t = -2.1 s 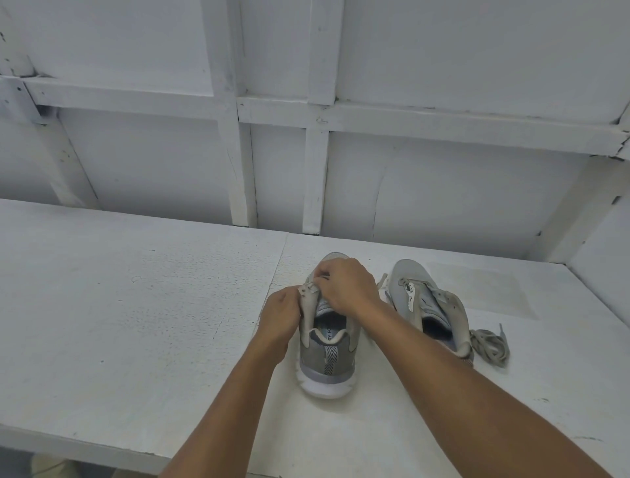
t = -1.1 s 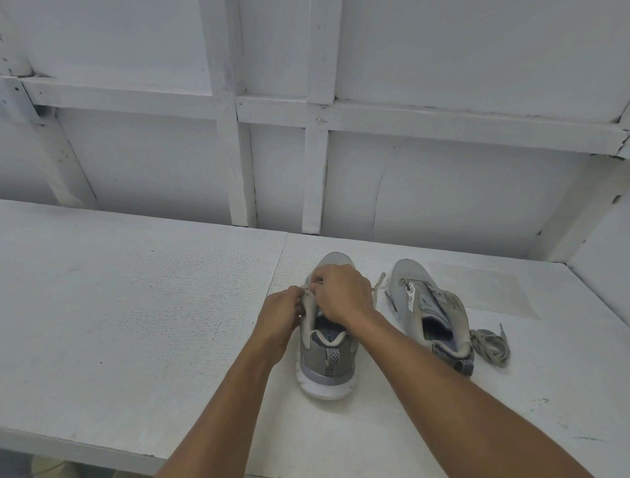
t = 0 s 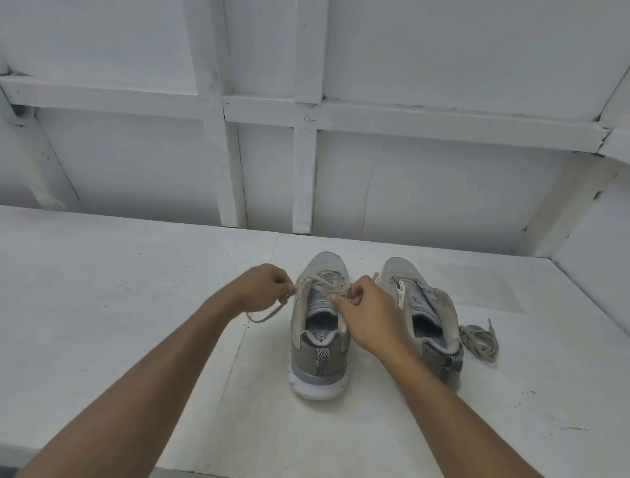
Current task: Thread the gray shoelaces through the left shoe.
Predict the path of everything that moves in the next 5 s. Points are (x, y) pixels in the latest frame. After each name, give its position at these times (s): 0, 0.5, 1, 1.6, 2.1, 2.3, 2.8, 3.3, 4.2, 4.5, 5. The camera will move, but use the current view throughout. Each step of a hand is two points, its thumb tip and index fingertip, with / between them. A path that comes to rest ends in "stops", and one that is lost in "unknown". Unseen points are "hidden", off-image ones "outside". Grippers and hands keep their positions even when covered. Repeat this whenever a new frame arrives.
gray shoelace: (317, 282) (310, 279) (322, 279) (340, 282) (341, 281) (342, 282) (344, 284) (343, 284) (349, 282) (363, 285) (356, 285)
left hand: (294, 286)/(293, 296) (245, 245)/(244, 259) (318, 259)/(327, 261) (333, 276)/(337, 269) (332, 277)/(339, 269) (333, 280)/(341, 274) (336, 280)/(337, 275) (314, 287)/(301, 262) (315, 291)/(303, 261) (350, 270)/(355, 265) (364, 253)/(367, 234)
right hand: (334, 291)/(349, 296) (336, 287)/(348, 297) (349, 285)/(347, 306) (355, 291)/(350, 305) (355, 289)/(349, 304) (355, 289)/(348, 303) (356, 283)/(344, 295) (410, 244)/(409, 234) (383, 275)/(371, 274) (392, 275)/(380, 273) (369, 287)/(380, 268)

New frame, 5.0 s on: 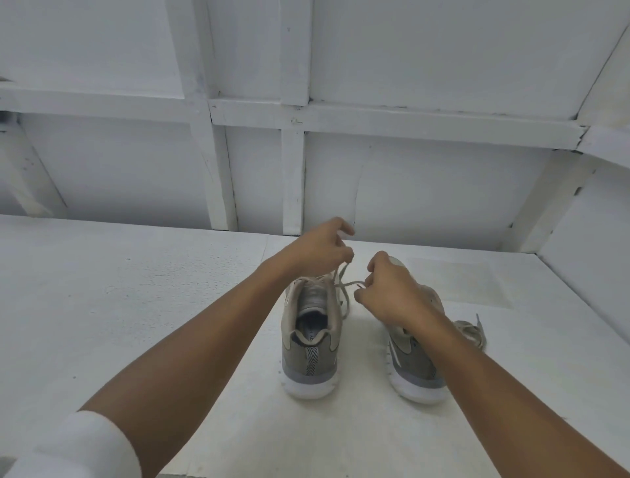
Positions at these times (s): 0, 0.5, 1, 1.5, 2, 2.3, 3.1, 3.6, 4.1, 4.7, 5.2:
gray shoelace: (345, 284) (347, 295) (338, 286) (333, 283) (338, 287) (338, 287) (339, 286) (337, 285) (332, 284) (360, 354) (361, 367)
left hand: (351, 252)/(354, 233) (368, 250)/(375, 225) (292, 275)/(288, 274) (293, 280)/(293, 284) (292, 282)/(293, 285) (292, 282)/(292, 284) (293, 282)/(293, 284) (292, 282)/(292, 284) (286, 284)/(292, 286) (280, 291)/(294, 289) (280, 290)/(297, 295)
right hand: (358, 285)/(368, 266) (373, 237)/(382, 257) (360, 245)/(371, 251) (341, 260)/(327, 266) (373, 320)/(374, 326) (358, 334)/(353, 332) (369, 269)/(365, 271) (347, 242)/(349, 244) (328, 267)/(316, 267) (296, 281)/(295, 285) (293, 280)/(296, 285)

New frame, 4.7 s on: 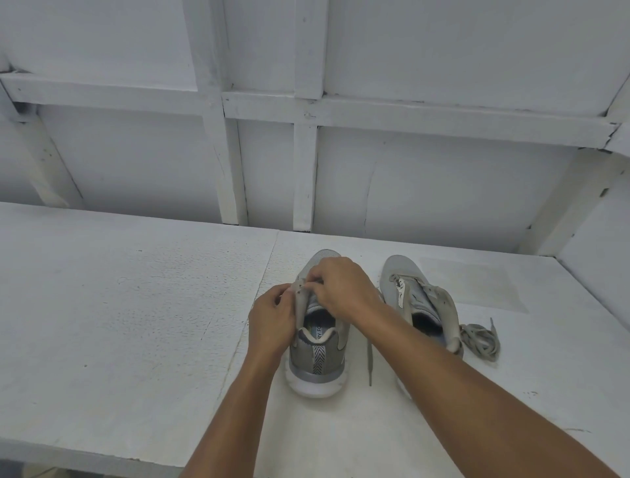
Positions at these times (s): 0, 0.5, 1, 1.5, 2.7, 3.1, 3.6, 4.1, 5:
gray shoelace: (369, 355) (370, 368) (370, 360) (319, 281) (327, 279) (341, 284) stops
left hand: (289, 287)/(303, 286) (289, 287)/(306, 293) (301, 273)/(305, 285) (202, 234)/(209, 235) (315, 264)/(325, 273) (330, 281)/(338, 274) (331, 283)/(338, 280) (336, 283)/(341, 282) (315, 297)/(323, 257)
right hand: (306, 278)/(304, 282) (303, 277)/(305, 282) (314, 281)/(313, 279) (334, 292)/(352, 263) (347, 289)/(347, 308) (350, 296)/(347, 307) (349, 294)/(346, 306) (348, 289)/(348, 307) (411, 256)/(409, 249)

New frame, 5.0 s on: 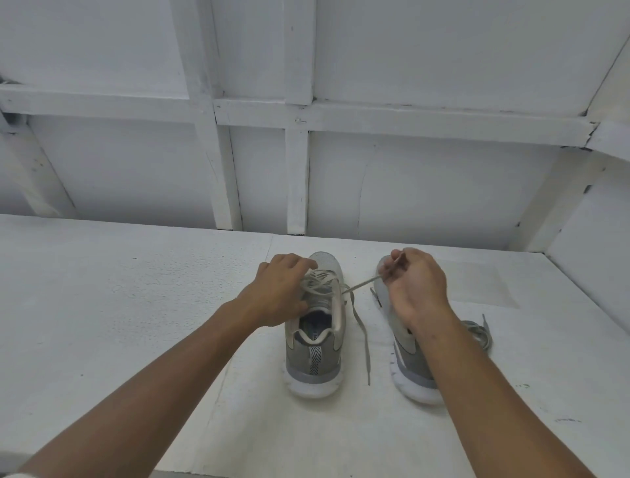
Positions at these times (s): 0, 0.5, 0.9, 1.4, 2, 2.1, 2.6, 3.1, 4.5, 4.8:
gray shoelace: (335, 288) (355, 296) (340, 282) (343, 293) (325, 283) (314, 283) (307, 283) (301, 284) (316, 284) (316, 283)
left hand: (310, 299)/(317, 259) (351, 283)/(358, 275) (363, 257)/(365, 229) (353, 264)/(354, 235) (301, 285)/(291, 297) (301, 286)/(294, 301) (286, 294)/(295, 313) (284, 302)/(292, 315) (284, 276)/(292, 285) (281, 280)/(276, 293)
right hand: (402, 256)/(400, 248) (408, 247)/(402, 242) (359, 263)/(361, 250) (365, 231)/(359, 234) (330, 249)/(324, 257) (318, 264)/(313, 272) (315, 291)/(313, 301) (308, 290)/(309, 299) (350, 300)/(348, 288) (357, 291)/(357, 299)

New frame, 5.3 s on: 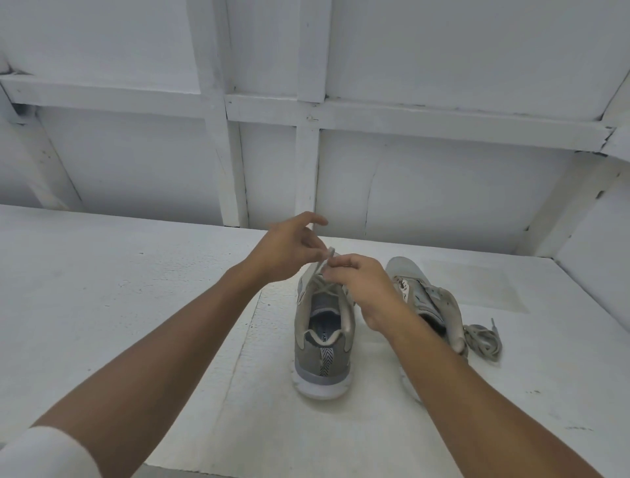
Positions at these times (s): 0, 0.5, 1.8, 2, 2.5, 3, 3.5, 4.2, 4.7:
left hand: (332, 251)/(329, 223) (304, 261)/(303, 249) (319, 296)/(310, 296) (317, 292)/(310, 292) (317, 295)/(310, 291) (296, 273)/(297, 303) (313, 266)/(317, 268) (351, 226)/(349, 230) (322, 241)/(330, 256)
right hand: (322, 272)/(325, 264) (349, 272)/(351, 261) (333, 306)/(340, 293) (336, 297)/(340, 292) (336, 291)/(341, 288) (353, 276)/(363, 267) (353, 271)/(353, 268) (330, 248)/(328, 251) (342, 257)/(339, 256)

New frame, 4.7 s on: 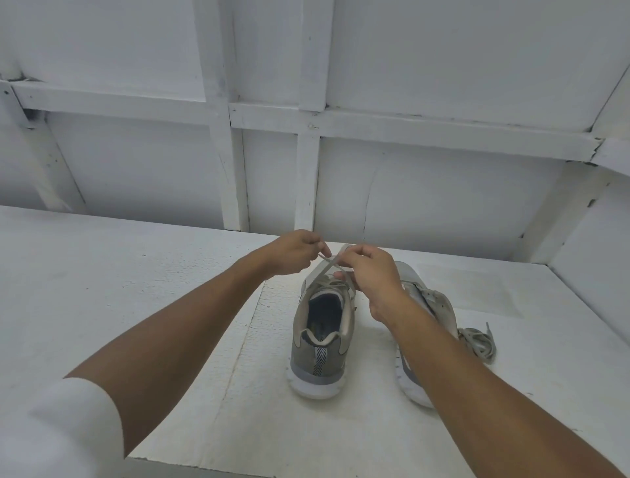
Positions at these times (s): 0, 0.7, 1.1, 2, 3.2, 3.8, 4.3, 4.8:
gray shoelace: (327, 268) (331, 275) (335, 272) (331, 281) (323, 286) (323, 275) (327, 285) (330, 289)
left hand: (322, 244)/(329, 259) (333, 264)/(330, 270) (328, 261)/(326, 271) (322, 267)/(299, 294) (300, 278)/(295, 284) (331, 251)/(330, 259) (328, 274)/(329, 271) (327, 282)/(324, 282)
right hand: (340, 259)/(337, 258) (331, 282)/(330, 281) (346, 251)/(342, 261) (336, 288)/(342, 288) (336, 292)/(334, 287) (324, 276)/(321, 273) (328, 270)/(320, 279) (327, 272)/(333, 276)

